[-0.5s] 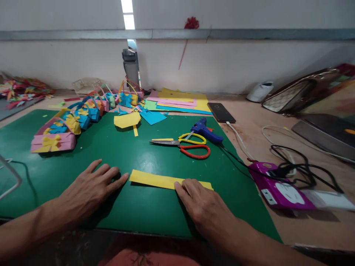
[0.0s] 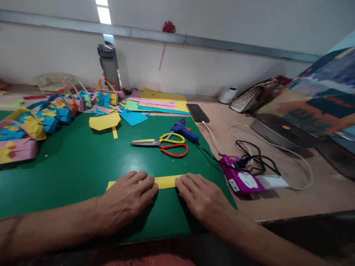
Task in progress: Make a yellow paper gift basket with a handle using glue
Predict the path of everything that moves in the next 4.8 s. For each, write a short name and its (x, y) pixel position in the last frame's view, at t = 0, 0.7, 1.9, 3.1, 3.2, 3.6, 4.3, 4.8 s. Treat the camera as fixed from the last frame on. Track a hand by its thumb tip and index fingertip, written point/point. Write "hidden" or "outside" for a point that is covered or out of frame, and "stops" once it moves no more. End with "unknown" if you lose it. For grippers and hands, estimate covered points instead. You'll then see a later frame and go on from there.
long folded yellow paper strip: (155, 183) (152, 178) (155, 174) (150, 174) (151, 174) (154, 175) (162, 180) (151, 181)
left hand: (150, 197)/(158, 189) (144, 182)/(144, 187) (140, 167)/(135, 176) (140, 168)/(134, 176) (139, 168)/(134, 175) (139, 169)/(133, 175) (153, 174)/(147, 180) (134, 179)/(134, 185)
right hand: (184, 188)/(174, 181) (175, 178)/(173, 185) (176, 168)/(175, 176) (165, 176)/(153, 168) (162, 178)/(149, 170) (178, 178)/(171, 175) (174, 174)/(164, 169) (160, 181)/(164, 187)

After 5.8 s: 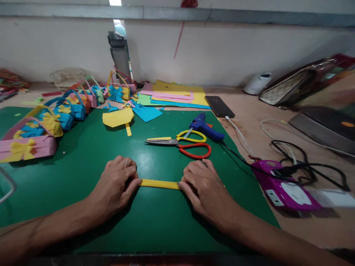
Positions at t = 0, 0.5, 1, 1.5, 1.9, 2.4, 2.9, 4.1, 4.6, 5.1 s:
long folded yellow paper strip: (165, 185) (166, 186) (166, 185) (166, 185) (176, 186) (172, 185) (171, 187) (171, 166) (145, 143) (185, 171)
left hand: (139, 175)/(134, 184) (140, 177)/(135, 184) (139, 176)/(136, 185) (139, 177)/(136, 183) (145, 183)/(175, 178) (137, 190)/(155, 179) (146, 193)/(157, 183) (147, 161)/(149, 167) (129, 141)/(135, 147) (199, 178)/(189, 190)
right hand: (181, 177)/(186, 188) (181, 179)/(186, 189) (180, 179)/(186, 187) (180, 180)/(185, 186) (178, 181)/(182, 183) (179, 180)/(182, 183) (179, 180)/(182, 181) (194, 168)/(187, 173) (219, 153)/(205, 158) (185, 157)/(182, 175)

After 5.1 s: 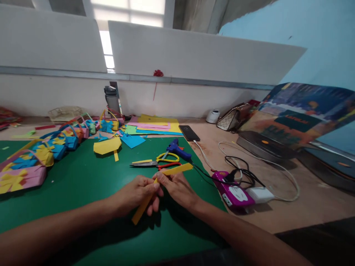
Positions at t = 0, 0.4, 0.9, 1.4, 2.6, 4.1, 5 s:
long folded yellow paper strip: (157, 182) (161, 175) (155, 178) (140, 167) (176, 173) (145, 179) (153, 172)
blue hot glue gun: (177, 150) (177, 150) (177, 150) (174, 149) (190, 132) hidden (188, 178)
scissors with red and yellow handles: (157, 163) (157, 163) (157, 163) (157, 163) (158, 157) (156, 148) (156, 148)
left hand: (165, 184)/(162, 198) (148, 194)/(143, 213) (151, 184)/(149, 189) (143, 170)/(140, 182) (169, 167)/(164, 174) (144, 177)/(132, 184) (150, 172)/(148, 179)
right hand: (156, 171)/(156, 187) (164, 163)/(167, 183) (153, 171)/(158, 194) (178, 158)/(174, 159) (184, 137)/(186, 128) unknown

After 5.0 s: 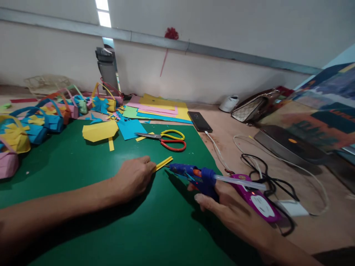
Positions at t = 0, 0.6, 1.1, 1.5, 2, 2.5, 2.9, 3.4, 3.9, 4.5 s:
blue hot glue gun: (199, 179) (190, 182) (183, 179) (192, 173) (193, 170) (193, 172) (195, 174) (181, 182) (171, 187) (207, 164)
right hand: (200, 196)/(193, 192) (190, 195)/(188, 192) (185, 192)/(187, 191) (193, 183)/(199, 188) (193, 180)/(199, 183) (194, 181)/(201, 186) (195, 183)/(203, 188) (184, 191)/(194, 197) (177, 196)/(188, 204) (213, 171)/(211, 148)

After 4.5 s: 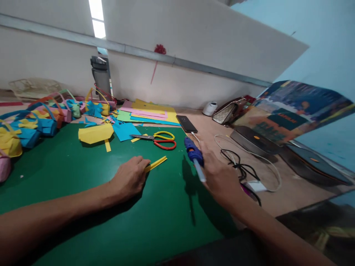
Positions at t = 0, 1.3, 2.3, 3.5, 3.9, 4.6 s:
blue hot glue gun: (193, 151) (199, 163) stops
left hand: (146, 169)/(148, 168) (150, 177)/(149, 173) (147, 173)/(145, 174) (146, 182)/(142, 179) (131, 189)/(133, 184) (129, 181)/(132, 183)
right hand: (199, 161)/(196, 144) (167, 167)/(158, 161) (166, 161)/(159, 156) (165, 165)/(163, 163) (163, 160)/(160, 160) (160, 143)/(154, 145)

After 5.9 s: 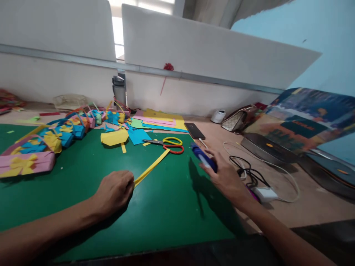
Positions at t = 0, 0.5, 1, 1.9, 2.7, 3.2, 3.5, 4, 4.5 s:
blue hot glue gun: (204, 157) (174, 170) (157, 169) (155, 170) (146, 179) (148, 177) (155, 170) (161, 163) (166, 161)
right hand: (201, 161)/(201, 151) (178, 186)/(176, 185) (166, 185)/(168, 187) (164, 187)/(171, 191) (155, 200)/(160, 199) (157, 197)/(167, 200) (164, 187)/(173, 190) (169, 177)/(178, 180) (171, 174)/(179, 176)

